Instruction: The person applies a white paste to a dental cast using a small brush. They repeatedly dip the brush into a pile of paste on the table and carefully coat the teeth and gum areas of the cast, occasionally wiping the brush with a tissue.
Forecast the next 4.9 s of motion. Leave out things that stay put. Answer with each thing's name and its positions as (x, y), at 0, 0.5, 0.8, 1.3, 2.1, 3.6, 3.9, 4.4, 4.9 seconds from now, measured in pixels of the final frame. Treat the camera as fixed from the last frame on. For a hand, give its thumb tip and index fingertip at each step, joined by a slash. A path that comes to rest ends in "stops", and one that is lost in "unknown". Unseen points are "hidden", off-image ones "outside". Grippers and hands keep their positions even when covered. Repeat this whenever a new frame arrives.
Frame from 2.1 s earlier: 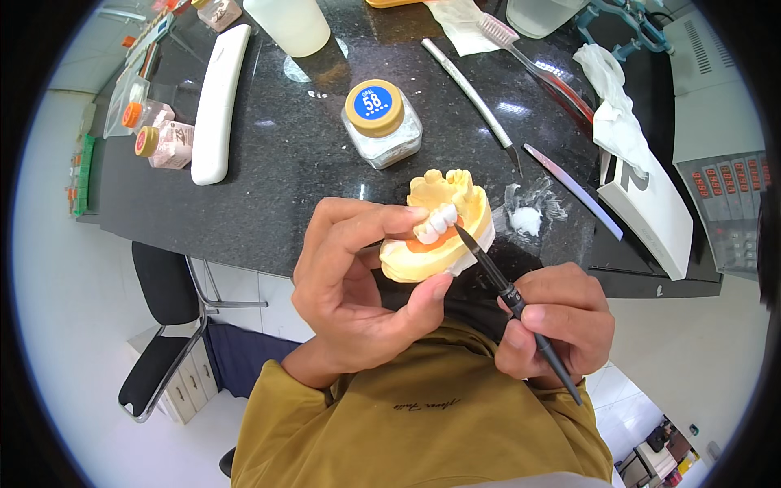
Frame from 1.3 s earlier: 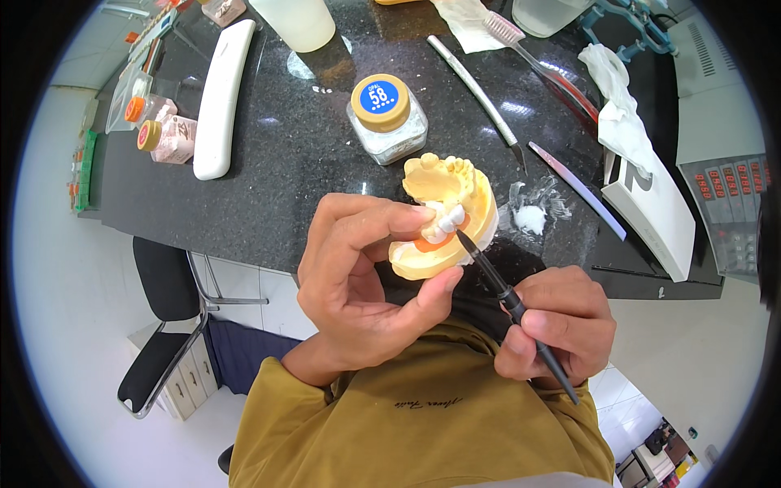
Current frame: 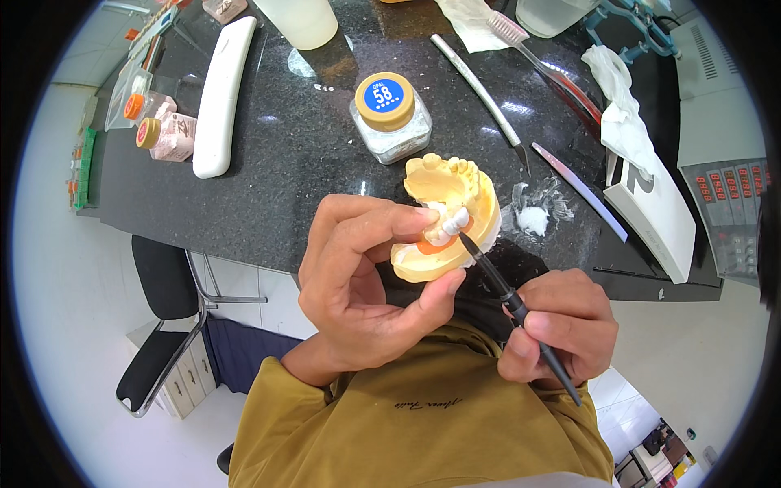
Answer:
small black brush: (519, 311) (518, 311) (516, 308) (517, 307) (519, 309) (519, 309) (573, 326) (646, 177) (686, 234)
left hand: (455, 270)/(426, 212) (455, 270)/(426, 212) (457, 271)/(428, 212) (458, 269)/(427, 213) (459, 274)/(429, 212) (459, 275)/(428, 212) (459, 273)/(430, 211) (453, 269)/(436, 206) (463, 276)/(443, 208)
right hand: (500, 323)/(536, 314) (502, 323)/(534, 315) (499, 321)/(532, 315) (500, 320)/(533, 314) (500, 321)/(533, 314) (504, 321)/(536, 313) (550, 345)/(586, 330) (614, 161)/(632, 126) (658, 150)/(660, 135)

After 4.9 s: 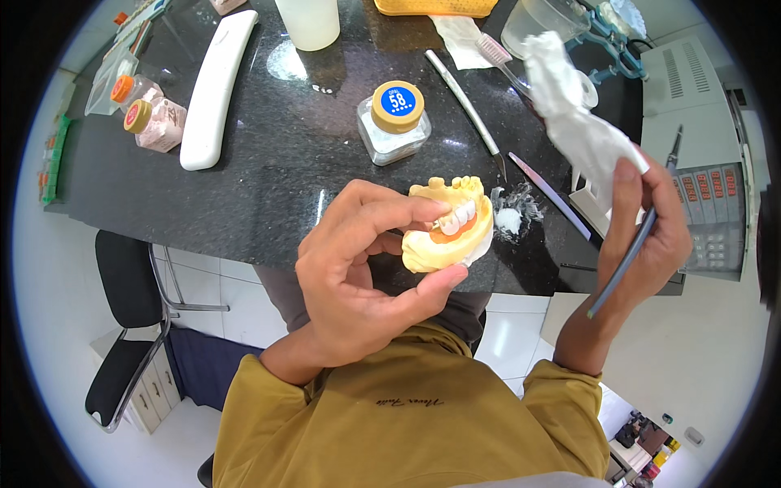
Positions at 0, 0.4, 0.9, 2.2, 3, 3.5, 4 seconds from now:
yellow dental cast: (450, 227) (444, 229) (431, 240) (447, 232) (511, 252) (485, 190) (462, 199)
small black brush: (646, 227) (578, 247) (560, 251) (698, 200) (595, 258) (590, 273) (692, 249)
large crumpled white tissue: (581, 124) (466, 159) (460, 185) (620, 130) (639, 145) stops
left hand: (453, 267)/(439, 204) (454, 271)/(436, 202) (456, 272)/(440, 204) (444, 268)/(434, 207) (484, 262)/(469, 152) (534, 230)/(480, 129) (498, 210)/(476, 131)
right hand: (621, 159)/(623, 147) (523, 218)/(518, 184) (476, 258)/(484, 207) (683, 137)/(678, 129) (519, 310)/(541, 231) (484, 255)/(525, 227) (710, 263)/(704, 194)

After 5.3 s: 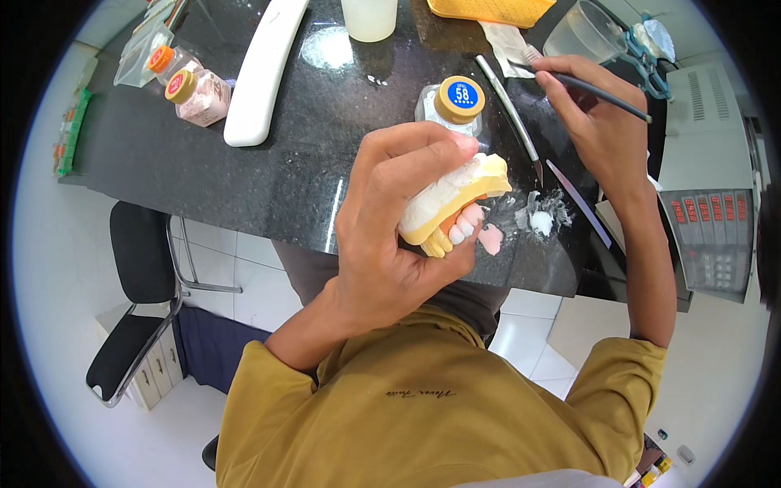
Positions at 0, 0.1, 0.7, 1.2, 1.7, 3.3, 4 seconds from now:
yellow dental cast: (453, 203) (453, 205) (452, 219) (458, 217) (463, 218) (494, 219) (493, 228)
small black brush: (580, 85) (630, 119) (597, 93) (608, 100) (615, 270) (611, 263) (557, 299)
left hand: (467, 213)/(457, 143) (465, 213)/(457, 143) (454, 232)/(465, 162) (448, 225)/(470, 160) (467, 225)/(467, 158) (501, 227)/(501, 159) (491, 224)/(506, 177)
right hand: (555, 80)/(554, 73) (584, 106)/(580, 99) (558, 80)/(552, 60) (570, 78)/(562, 65) (595, 259)/(592, 246) (587, 248)/(590, 244) (541, 309)/(566, 296)

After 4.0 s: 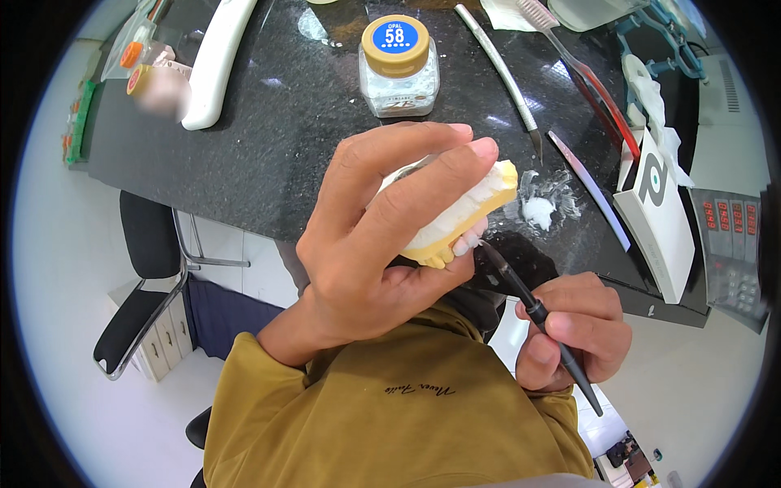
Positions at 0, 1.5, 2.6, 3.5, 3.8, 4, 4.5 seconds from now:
left hand: (462, 211)/(471, 147) (471, 217)/(470, 150) (473, 214)/(468, 141) (475, 217)/(459, 137) (473, 216)/(458, 140) (474, 218)/(457, 139) (479, 221)/(455, 137)
right hand: (520, 328)/(554, 318) (515, 317)/(543, 313) (514, 327)/(543, 319) (507, 334)/(540, 326) (514, 331)/(544, 325) (510, 327)/(541, 323) (508, 330)/(537, 324)

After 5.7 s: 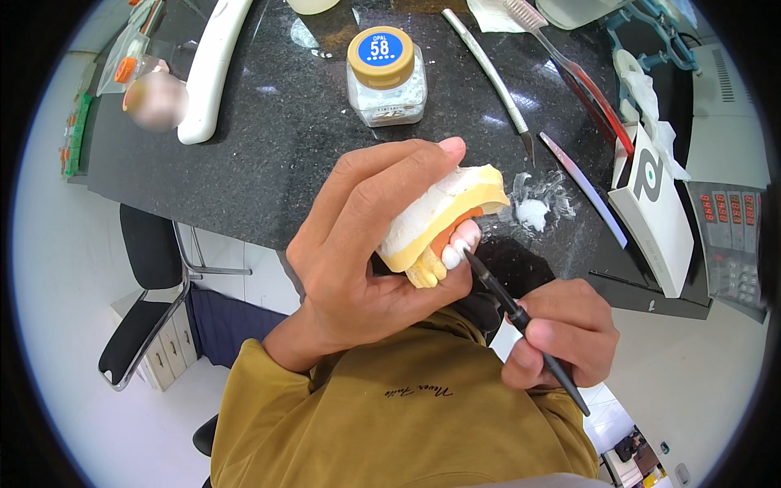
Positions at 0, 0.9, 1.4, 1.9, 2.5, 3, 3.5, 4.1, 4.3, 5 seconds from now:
yellow dental cast: (442, 223) (444, 226) (428, 207) (431, 205) (435, 204) (449, 215) (445, 216) (441, 216) (448, 222) (446, 231)
small black brush: (527, 328) (547, 321) (640, 291) (613, 278) (613, 278) (560, 323) (545, 316) hidden hidden (584, 4)
left hand: (471, 226)/(443, 147) (463, 225)/(445, 147) (438, 214)/(419, 127) (442, 220)/(410, 128) (444, 217)/(419, 126) (465, 217)/(449, 143) unknown
right hand: (509, 334)/(533, 328) (522, 336)/(554, 323) (627, 275)/(632, 257) (591, 258)/(604, 252) (591, 260)/(603, 254) (538, 339)/(580, 320) (522, 326)/(553, 312) unknown

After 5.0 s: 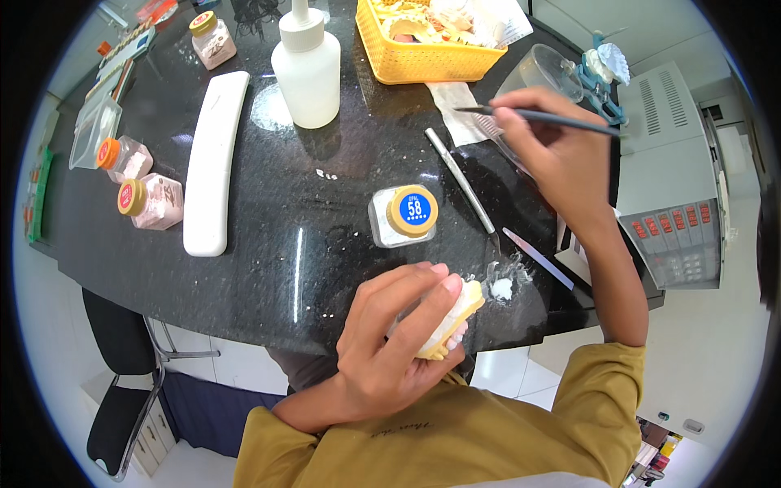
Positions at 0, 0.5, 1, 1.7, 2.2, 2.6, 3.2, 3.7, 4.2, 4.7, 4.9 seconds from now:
small black brush: (539, 117) (549, 354) (526, 359) stops
left hand: (442, 320)/(454, 279) (440, 304)/(453, 270) (450, 300)/(450, 267) (447, 301)/(454, 269) (455, 303)/(457, 273) (457, 304)/(457, 273) (458, 309)/(455, 270) (458, 310)/(452, 271) (467, 319)/(448, 274) stops
right hand: (512, 116)/(511, 110) (555, 368)/(566, 345) (513, 366)/(533, 355) (520, 366)/(538, 350) (515, 366)/(535, 351) (515, 368)/(534, 352) (518, 369)/(536, 351) (522, 369)/(542, 350) (520, 370)/(540, 355) (540, 380)/(550, 352) (530, 375)/(545, 354)

